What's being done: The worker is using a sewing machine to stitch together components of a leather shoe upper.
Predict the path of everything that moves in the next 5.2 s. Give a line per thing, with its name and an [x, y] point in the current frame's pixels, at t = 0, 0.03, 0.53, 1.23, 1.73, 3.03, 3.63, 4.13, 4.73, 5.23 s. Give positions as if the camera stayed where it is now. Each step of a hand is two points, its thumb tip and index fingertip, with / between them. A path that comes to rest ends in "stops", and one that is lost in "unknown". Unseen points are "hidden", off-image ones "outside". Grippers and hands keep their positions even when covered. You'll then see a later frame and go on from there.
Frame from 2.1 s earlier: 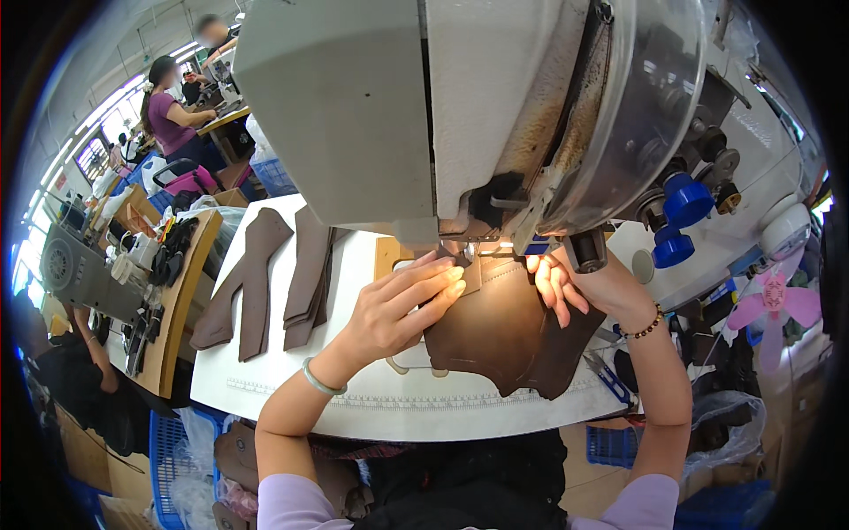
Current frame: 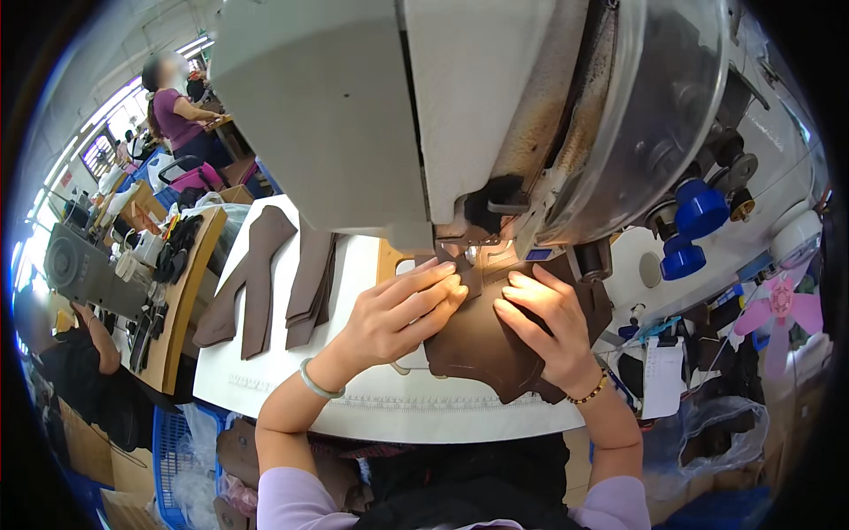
brown leather shoe upper: [486, 329] [484, 327] [482, 327] [481, 315] [479, 312] [479, 299] [488, 302] stops
left hand: [441, 312]/[452, 297] [441, 312]/[453, 297] [440, 309]/[454, 296] [419, 303]/[453, 282] [415, 306]/[458, 275] [421, 301]/[450, 261] [435, 293]/[453, 271] [428, 291]/[454, 270] [432, 292]/[454, 270] [425, 291]/[446, 266]
right hand: [514, 330]/[502, 304] [514, 330]/[503, 304] [508, 333]/[497, 307] [509, 319]/[496, 289] [509, 314]/[497, 291] [525, 307]/[505, 277] [817, 225]/[815, 211] [819, 224]/[813, 212] [817, 230]/[810, 216] unknown

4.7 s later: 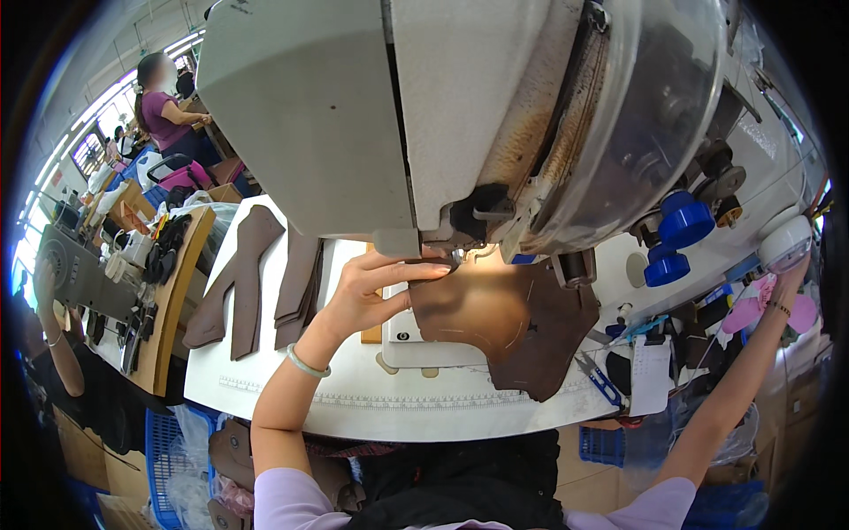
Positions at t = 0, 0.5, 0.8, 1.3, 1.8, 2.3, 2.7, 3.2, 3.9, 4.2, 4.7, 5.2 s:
brown leather shoe upper: [475, 302] [476, 297] [484, 293] [486, 289] [486, 290] [488, 287] [486, 287] [483, 287] [476, 283] stops
left hand: [419, 293]/[441, 271] [412, 291]/[433, 266] [421, 303]/[436, 273] [448, 309]/[461, 285] [446, 309]/[460, 284] [443, 308]/[460, 282] [449, 307]/[462, 282] [439, 306]/[456, 285] [431, 301]/[453, 281] [432, 300]/[451, 284] stops
right hand: [807, 231]/[801, 217] [815, 231]/[810, 220] [810, 221]/[803, 210] [810, 228]/[800, 223] [810, 230]/[798, 229] [811, 230]/[795, 234] [626, 269]/[597, 325] [537, 242]/[528, 263] [495, 316]/[492, 310] [499, 318]/[496, 309] stops

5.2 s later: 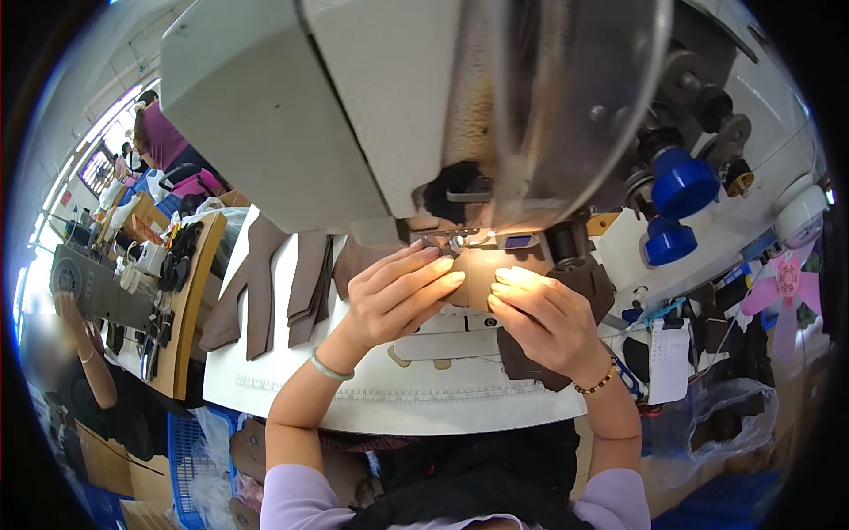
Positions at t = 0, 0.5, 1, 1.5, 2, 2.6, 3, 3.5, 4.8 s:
brown leather shoe upper: [480, 276] [495, 275] [494, 278] [498, 280] [496, 280] [498, 277] [497, 277] [496, 276] [489, 268]
right hand: [505, 312]/[501, 302] [524, 347]/[537, 316] [768, 346]/[784, 319] [811, 224]/[804, 215] [814, 214]/[807, 206] [815, 209]/[810, 201] [819, 221]/[816, 213] [540, 263]/[552, 260] [510, 300]/[494, 291]

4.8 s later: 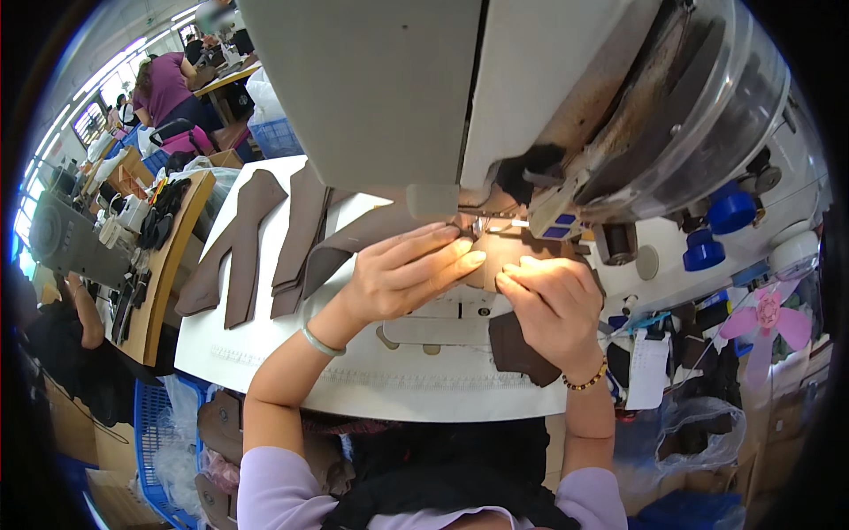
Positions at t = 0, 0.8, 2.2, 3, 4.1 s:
left hand: [449, 270]/[469, 254] [445, 272]/[470, 260] [452, 271]/[460, 253] [449, 263]/[459, 245] [453, 256]/[459, 231]
right hand: [515, 291]/[504, 280] [518, 296]/[506, 283] [521, 282]/[518, 263] [521, 271]/[518, 250] [531, 247]/[532, 235]

